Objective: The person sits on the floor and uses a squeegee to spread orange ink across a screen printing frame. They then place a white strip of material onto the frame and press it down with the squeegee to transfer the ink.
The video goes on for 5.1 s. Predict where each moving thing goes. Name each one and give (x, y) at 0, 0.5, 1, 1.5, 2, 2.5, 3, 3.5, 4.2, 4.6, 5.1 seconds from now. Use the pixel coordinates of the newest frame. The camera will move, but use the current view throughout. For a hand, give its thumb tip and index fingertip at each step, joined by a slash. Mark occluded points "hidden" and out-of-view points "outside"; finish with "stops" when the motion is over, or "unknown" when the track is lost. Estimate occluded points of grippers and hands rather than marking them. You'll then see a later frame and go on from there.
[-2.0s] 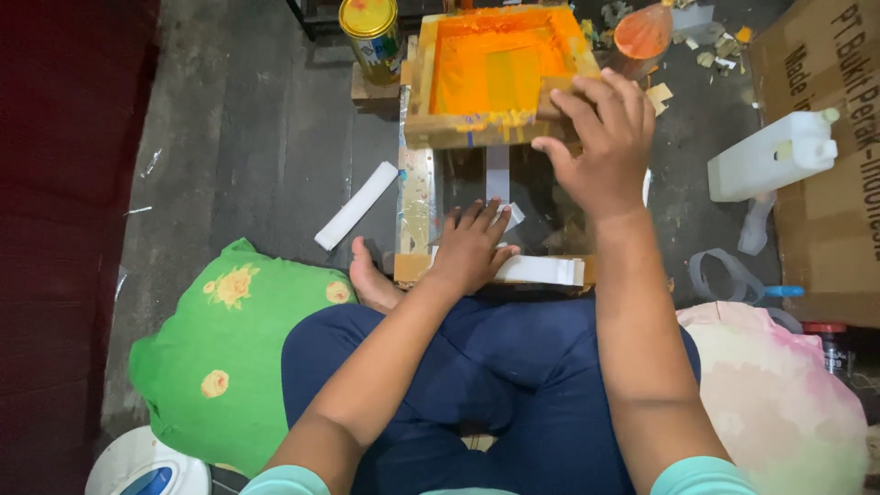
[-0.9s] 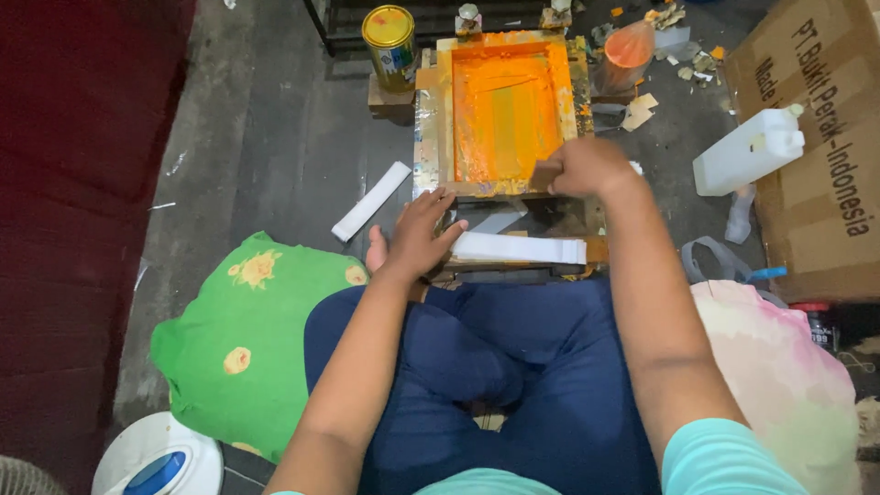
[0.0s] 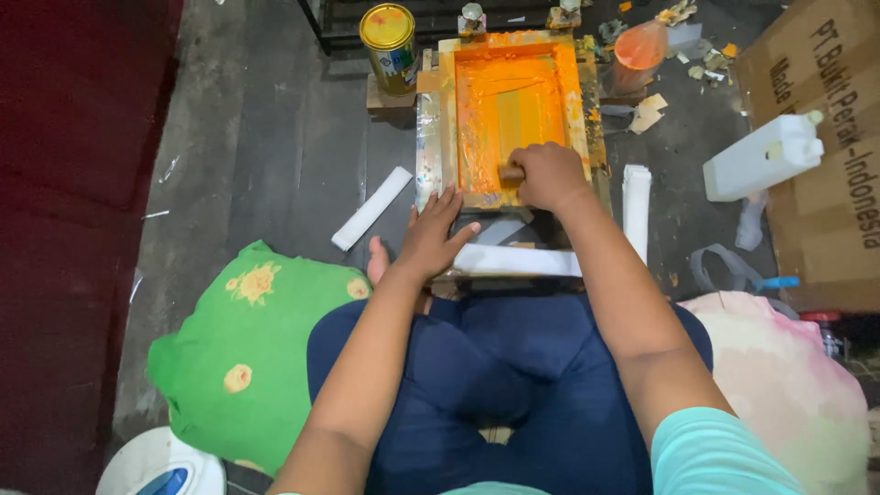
wooden squeegee: (523, 170) (528, 160) (515, 135) (521, 184) (516, 132) (518, 180) (517, 169) (509, 141) (515, 188) (510, 140) (510, 166)
left hand: (481, 225)/(462, 194) (478, 223)/(458, 192) (480, 200)/(458, 168) (473, 236)/(453, 201) (477, 200)/(455, 169) (474, 224)/(454, 191) (475, 219)/(455, 186) (479, 203)/(456, 168) (471, 231)/(450, 197) (476, 199)/(454, 169) (470, 217)/(451, 184)
right hand: (529, 187)/(514, 160) (544, 170)/(528, 158) (526, 148)/(511, 127) (537, 186)/(530, 191) (536, 140)/(516, 123) (532, 190)/(517, 176) (536, 177)/(519, 165) (525, 156)/(510, 130) (530, 194)/(525, 196) (528, 147)/(510, 133) (518, 176)/(506, 157)

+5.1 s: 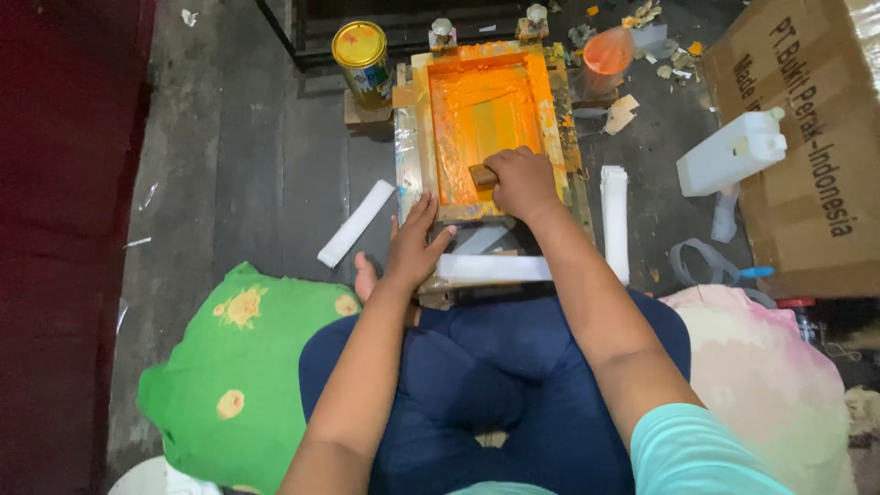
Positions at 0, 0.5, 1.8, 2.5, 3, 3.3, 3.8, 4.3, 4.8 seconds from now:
wooden squeegee: (491, 173) (491, 180) (497, 190) (490, 157) (496, 202) (496, 202) (490, 140) (494, 182) (497, 200)
left hand: (454, 227)/(435, 196) (454, 238)/(436, 206) (454, 245)/(437, 215) (458, 210)/(439, 182) (454, 243)/(436, 212) (454, 245)/(434, 213) (456, 199)/(433, 168) (457, 228)/(437, 196) (458, 246)/(437, 213)
right hand: (500, 183)/(487, 165) (505, 184)/(501, 189) (516, 193)/(508, 197) (500, 165)/(486, 148) (508, 210)/(498, 200) (510, 207)/(503, 209) (503, 149)/(488, 137) (506, 194)/(488, 172) (508, 209)/(493, 194)

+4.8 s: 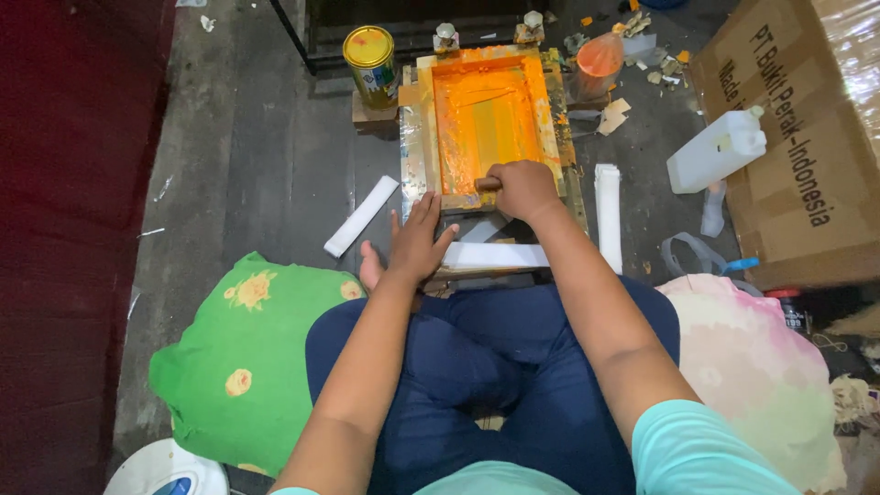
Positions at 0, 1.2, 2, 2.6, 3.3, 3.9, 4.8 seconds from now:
wooden screen printing frame with orange ink: (488, 128) (488, 128) (488, 128) (488, 128) (490, 128) (490, 107) (493, 120)
wooden squeegee: (495, 184) (512, 193) (562, 203) (558, 191) (548, 182) (563, 143) (551, 168)
left hand: (459, 224)/(439, 195) (453, 232)/(436, 207) (452, 237)/(425, 220) (451, 240)/(426, 222) (448, 239)/(436, 223) (487, 213)/(494, 196) (420, 241)/(426, 229)
right hand: (506, 192)/(492, 178) (528, 205)/(506, 182) (577, 228)/(565, 194) (566, 215)/(563, 177) (532, 196)/(541, 170) (533, 169)/(559, 142) (532, 184)/(550, 162)

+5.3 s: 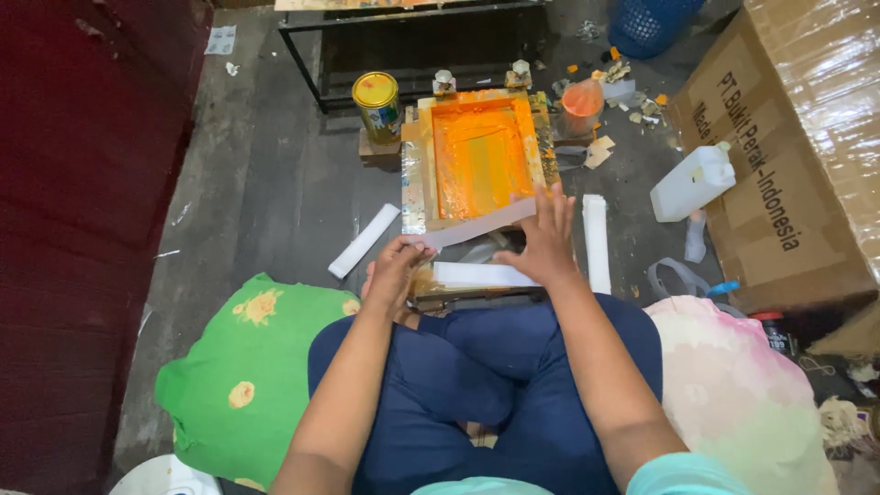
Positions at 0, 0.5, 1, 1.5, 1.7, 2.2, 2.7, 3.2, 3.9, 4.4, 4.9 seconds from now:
translucent white strip: (476, 224) (489, 240) (507, 250) (504, 245) (500, 240) (482, 235) (472, 233) (469, 228) (457, 228) (425, 245) (417, 254)
left hand: (422, 246)/(422, 240) (426, 244)/(431, 241) (452, 263)/(453, 262) (453, 262)/(453, 269) (443, 261)/(442, 266) (427, 252)/(425, 260) (419, 249)/(417, 255) (412, 243)/(411, 248) (399, 235)/(402, 239) (427, 245)/(425, 222) (445, 257)/(453, 242)
right hand: (500, 256)/(511, 212) (499, 237)/(494, 251) (464, 263)/(468, 282) (467, 250)/(474, 274) (471, 241)/(476, 264) (494, 228)/(494, 251) (512, 224)/(504, 217) (525, 220)/(512, 214) (513, 227)/(510, 220) (479, 244)/(481, 238) (462, 264)/(462, 258)

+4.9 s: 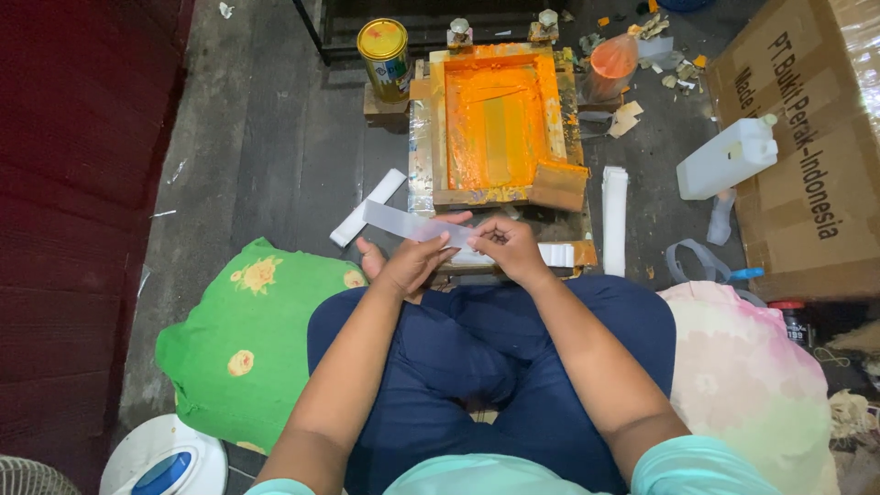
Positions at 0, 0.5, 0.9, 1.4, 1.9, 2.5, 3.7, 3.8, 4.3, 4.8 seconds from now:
translucent white strip: (424, 228) (424, 227) (432, 223) (470, 205) (474, 204) (473, 204) (473, 205) (473, 204) (477, 207) (482, 206)
left hand: (453, 233)/(462, 217) (443, 222)/(455, 215) (428, 212)/(443, 205) (418, 209)/(428, 201) (415, 213)/(414, 203) (413, 213)/(410, 209) (415, 218)/(407, 210) (415, 218)/(408, 211) (403, 224)/(412, 206) (419, 220)/(417, 199)
right hand: (471, 241)/(472, 234) (477, 234)/(479, 229) (492, 219)/(495, 218) (533, 202)/(533, 199) (537, 201)/(539, 198) (536, 206)/(535, 200) (538, 205)/(538, 203) (539, 206)/(540, 204) (546, 203)/(542, 204) (534, 200)/(552, 191)

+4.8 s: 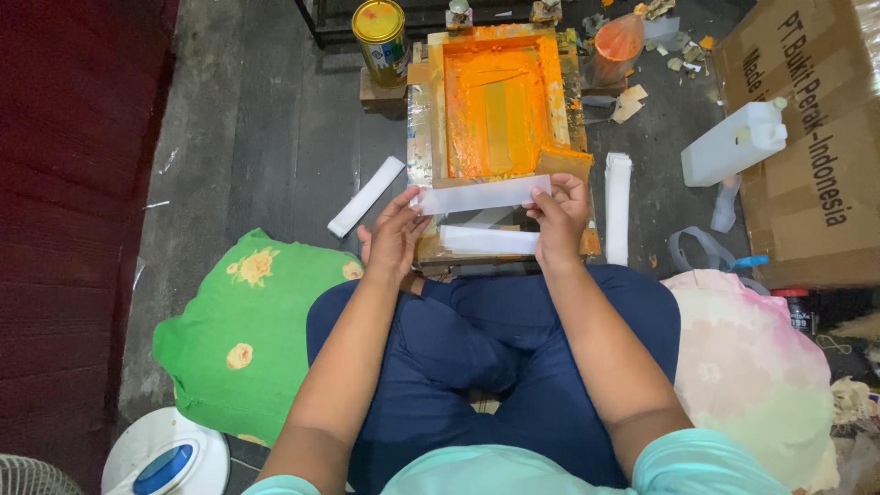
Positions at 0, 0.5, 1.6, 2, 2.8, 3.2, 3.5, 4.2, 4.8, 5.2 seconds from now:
translucent white strip: (483, 195) (487, 198) (514, 219) (523, 230) (520, 225) (511, 222) (505, 217) (486, 208) (461, 204) (452, 200)
left hand: (418, 210)/(416, 188) (424, 209)/(418, 188) (447, 219)/(440, 200) (461, 230)/(455, 207) (462, 231)/(457, 210) (453, 223)/(449, 205) (445, 217)/(443, 201) (423, 212)/(426, 195) (399, 205)/(399, 190) (388, 198)/(387, 187)
right hand: (536, 189)/(555, 179) (529, 188)/(529, 179) (477, 222)/(473, 214) (467, 233)/(460, 215) (474, 229)/(467, 212) (481, 224)/(474, 209) (486, 219)/(480, 206) (499, 210)/(495, 193) (509, 204)/(508, 187) (514, 201)/(509, 188)

